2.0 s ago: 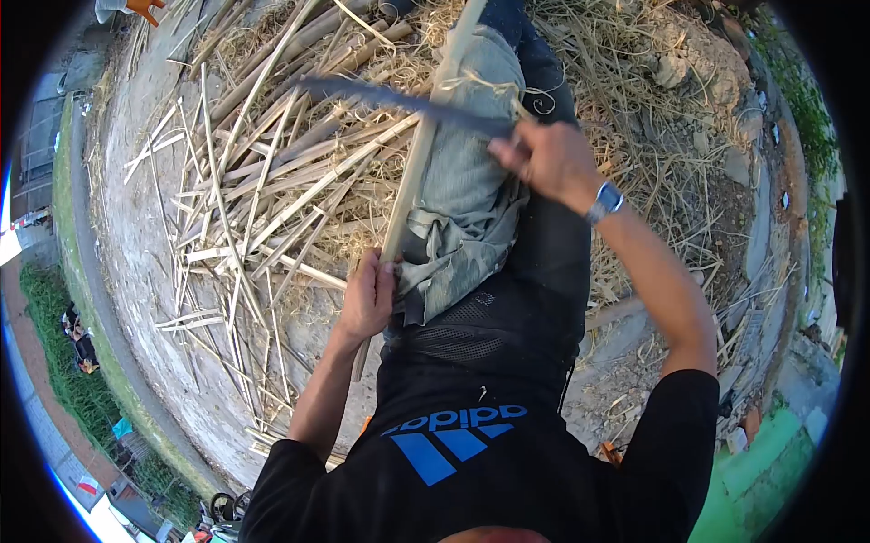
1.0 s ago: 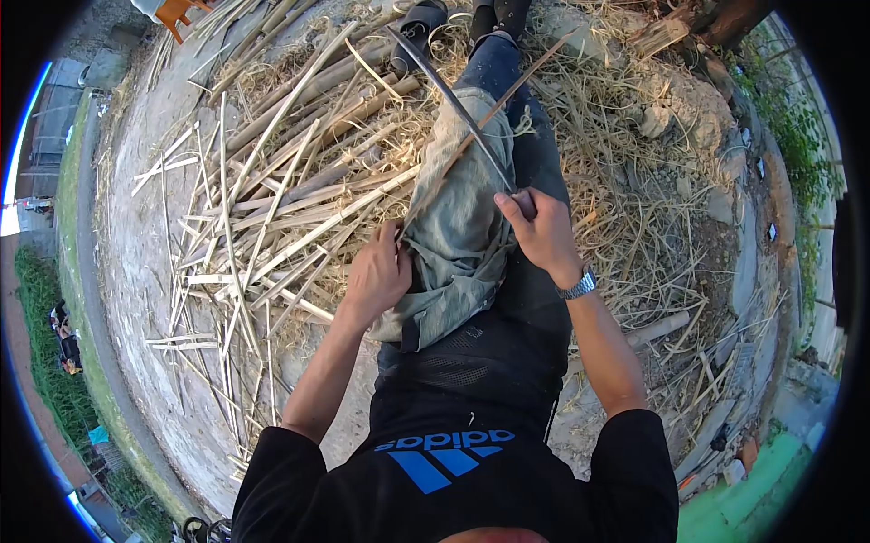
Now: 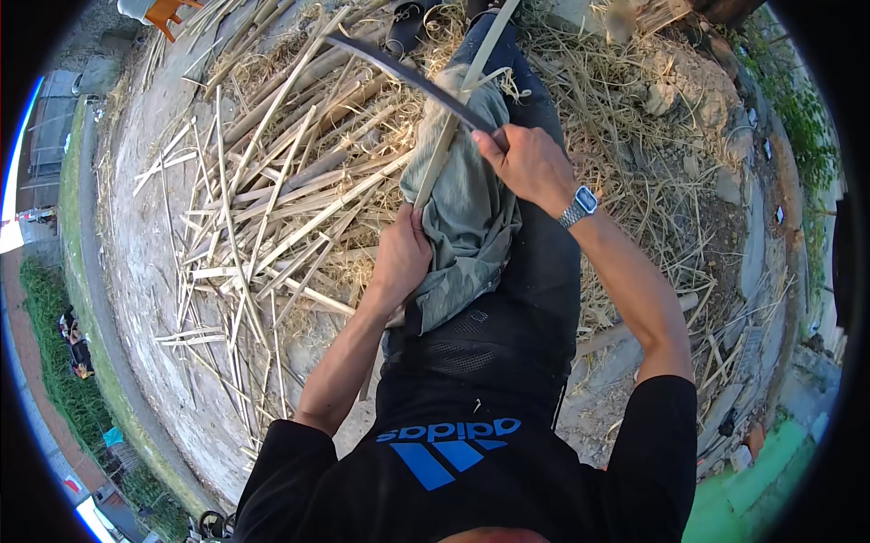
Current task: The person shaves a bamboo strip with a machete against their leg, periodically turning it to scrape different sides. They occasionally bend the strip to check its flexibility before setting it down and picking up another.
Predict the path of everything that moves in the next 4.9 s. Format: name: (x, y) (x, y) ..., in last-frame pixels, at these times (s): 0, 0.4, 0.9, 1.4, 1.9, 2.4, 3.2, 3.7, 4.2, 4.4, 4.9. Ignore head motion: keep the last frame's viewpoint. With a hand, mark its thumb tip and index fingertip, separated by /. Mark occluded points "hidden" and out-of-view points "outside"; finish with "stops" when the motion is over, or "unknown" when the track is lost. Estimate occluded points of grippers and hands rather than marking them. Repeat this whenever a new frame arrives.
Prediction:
machete with wooden handle: (428, 88) (417, 104) (425, 128) (454, 53) (676, 79) (662, 162) (674, 268) (659, 259) (589, 179) (683, 225) (713, 236)
long flat bamboo strip: (438, 160) (435, 163) (436, 169) (437, 177) (445, 176) (438, 179) (526, 303) (423, 245) (212, 263) (371, 259) (428, 236)
left hand: (419, 210)/(418, 218) (407, 224)/(409, 232) (408, 223)/(410, 243) (411, 229)/(415, 240) (385, 269)/(385, 286) (363, 273)/(362, 281) (490, 309)/(479, 313) (415, 253)/(408, 253) (188, 301)/(192, 272) (368, 253)/(384, 231) (427, 272)/(404, 226)
right hand: (478, 134)/(507, 149) (486, 135)/(522, 139) (496, 159)/(529, 169) (504, 101)/(537, 119) (674, 84)/(666, 114) (624, 201)/(625, 219) (598, 274)/(614, 281) (566, 292)/(584, 305) (507, 293)/(522, 273) (551, 257)/(574, 214) (640, 211)/(658, 226)

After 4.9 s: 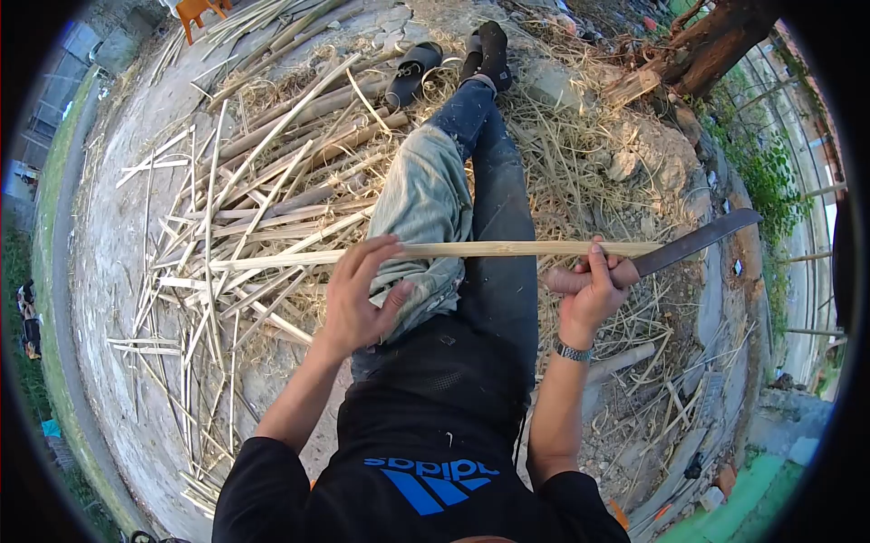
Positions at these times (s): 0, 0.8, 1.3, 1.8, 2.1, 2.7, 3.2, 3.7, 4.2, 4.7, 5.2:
machete with wooden handle: (659, 258) (588, 206) (591, 249) (590, 249) (555, 249) (540, 259) (519, 257) (623, 201) (610, 163) (607, 170) (403, 247)
long flat bamboo strip: (415, 251) (408, 229) (435, 253) (440, 252) (441, 252) (447, 256) (448, 256) (476, 217) (407, 94) (411, 249) (428, 263)
left hand: (411, 281)/(397, 237) (355, 255)/(343, 278) (378, 261)/(362, 255) (385, 255)/(367, 253) (389, 255)/(369, 252) (430, 263)/(407, 259) (438, 263)/(414, 262) (464, 229)/(465, 233) (429, 199)/(340, 139) (374, 267)/(336, 267) (415, 267)/(420, 293)
right hand: (595, 243)/(610, 255) (587, 259)/(582, 259) (595, 282)/(581, 294) (585, 274)/(584, 295) (558, 290)/(563, 309) (553, 302)/(556, 324) (536, 305)/(539, 325) (548, 234)/(546, 232) (536, 251)/(547, 247) (599, 254)/(618, 240) (463, 303)/(493, 294)

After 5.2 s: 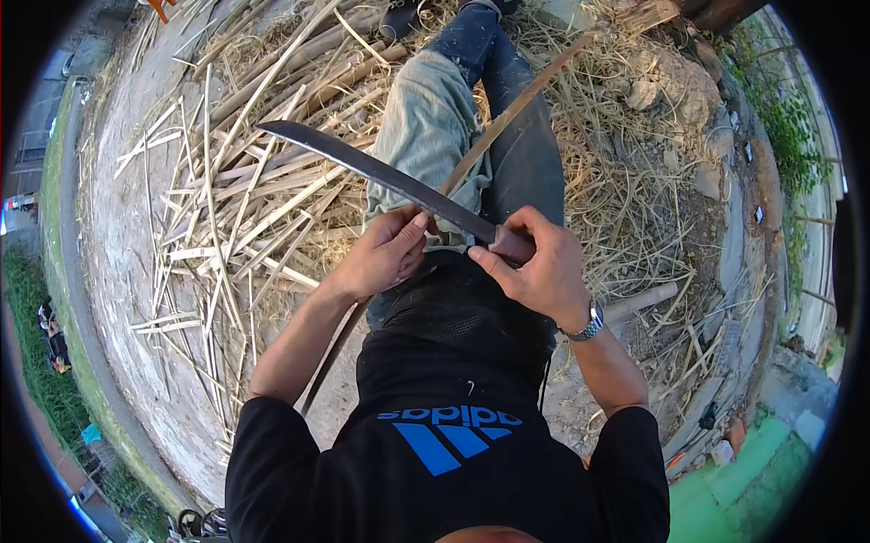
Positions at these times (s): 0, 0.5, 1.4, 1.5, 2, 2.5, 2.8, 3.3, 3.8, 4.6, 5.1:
machete with wooden handle: (408, 186) (479, 98) (470, 93) (474, 125) (659, 129) (661, 64) (745, 121) (663, 96) (431, 107) (401, 125) (481, 35)
long flat bamboo strip: (438, 201) (450, 234) (422, 232) (419, 238) (385, 200) (415, 185) (335, 188) (390, 143) (471, 182) (464, 178) (477, 180)
left hand: (424, 207)/(432, 235) (445, 239)/(447, 258) (385, 262)/(386, 287) (381, 269)/(378, 293) (337, 255)/(353, 288) (328, 267)/(340, 289) (271, 270)/(284, 281) (376, 148)/(389, 181) (456, 194)/(458, 223) (453, 179)/(457, 210) (460, 187)/(466, 224)
right hand: (480, 245)/(513, 233) (522, 172)/(554, 195) (532, 161)/(551, 188) (522, 174)/(554, 196) (642, 142)/(637, 171) (613, 73)/(620, 96) (695, 99)/(696, 118) (581, 146)/(591, 167) (501, 177)/(536, 183) (486, 182)/(530, 186) (517, 87)/(552, 117)

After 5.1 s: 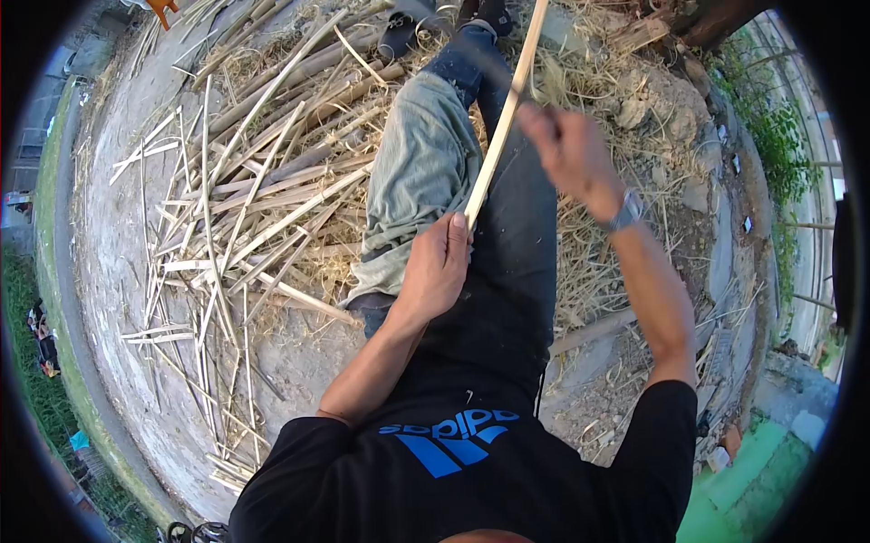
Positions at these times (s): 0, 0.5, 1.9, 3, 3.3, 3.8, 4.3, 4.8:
machete with wooden handle: (483, 62) (708, 34) (617, 125) (375, 247) (468, 119) (428, 190) (652, 98) (560, 129)
long flat bamboo strip: (476, 201) (458, 208) (377, 219) (469, 233) (475, 232) (474, 229) (466, 186) (470, 205)
left hand: (460, 207)/(465, 242) (423, 257)/(422, 284) (394, 201)/(407, 184) (441, 266)/(451, 287) (445, 275)/(449, 293) (446, 272)/(448, 291) (409, 287)/(410, 305) (452, 182)/(469, 207)
right hand: (515, 113)/(546, 141) (702, 47)/(687, 69) (524, 130)/(535, 143) (452, 286)/(491, 280) (508, 188)/(537, 212) (507, 223)/(543, 239) (588, 120)/(594, 140) (491, 179)/(500, 167)

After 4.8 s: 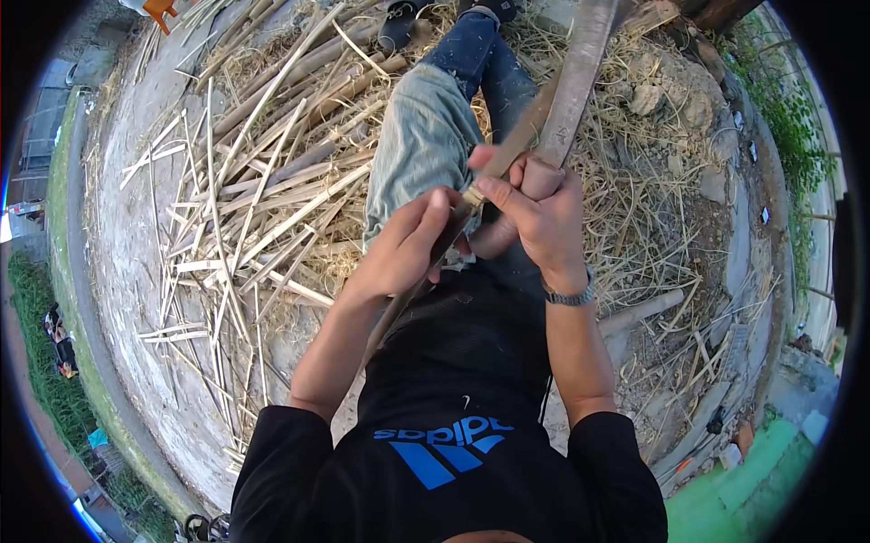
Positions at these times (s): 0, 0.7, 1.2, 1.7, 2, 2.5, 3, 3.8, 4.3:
machete with wooden handle: (561, 122) (523, 92) (608, 88) (511, 117) (421, 157) (512, 77) (595, 114) (401, 101) (608, 51)
long flat bamboo strip: (465, 208) (467, 236) (476, 244) (455, 219) (455, 238) (436, 250) (433, 215) (429, 211) (410, 208)
left hand: (444, 185)/(466, 209) (448, 245)/(454, 278) (430, 273)/(434, 309) (447, 249)/(459, 257) (446, 263)/(460, 276) (421, 290)/(436, 297) (408, 268)/(440, 274) (416, 251)/(424, 270) (393, 267)/(402, 284)
right hand: (487, 180)/(496, 166) (528, 159)/(558, 182) (607, 103)/(625, 144) (533, 193)/(524, 221) (480, 218)/(507, 223) (539, 120)/(564, 156) (592, 132)/(574, 186) (454, 151)/(497, 174) (599, 63)/(600, 105)

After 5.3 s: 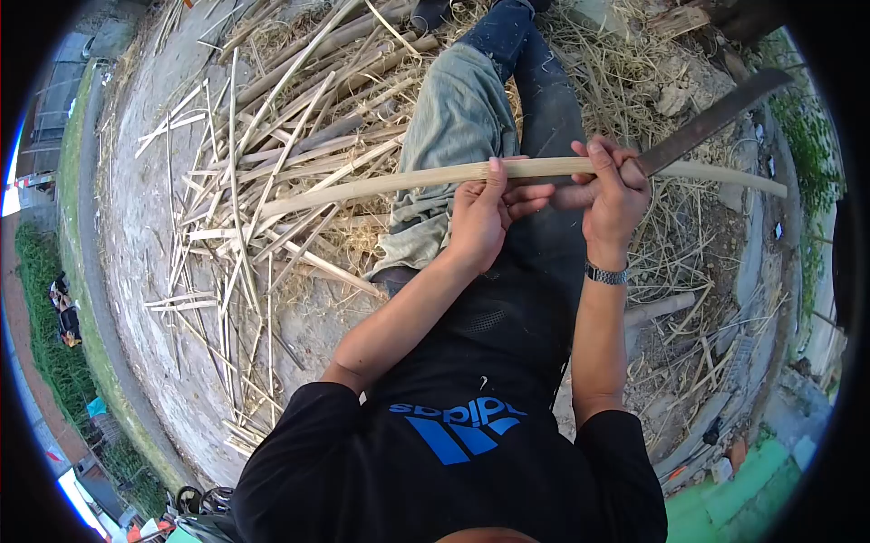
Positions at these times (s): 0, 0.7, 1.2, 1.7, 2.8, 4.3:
machete with wooden handle: (676, 145) (710, 181) (734, 198) (716, 177) (620, 132) (704, 61)
long flat bamboo strip: (523, 168) (549, 179) (580, 189) (584, 194) (549, 200) (473, 202)
left hand: (485, 150)/(522, 158) (317, 153)/(315, 157) (199, 181)/(196, 183) (408, 202)/(402, 191) (494, 231)/(482, 254) (370, 293)/(371, 309)
right hand: (594, 140)/(607, 142) (644, 173)/(661, 183) (672, 184)/(687, 194) (649, 176)/(665, 185) (545, 187)/(568, 191) (701, 69)/(690, 98)

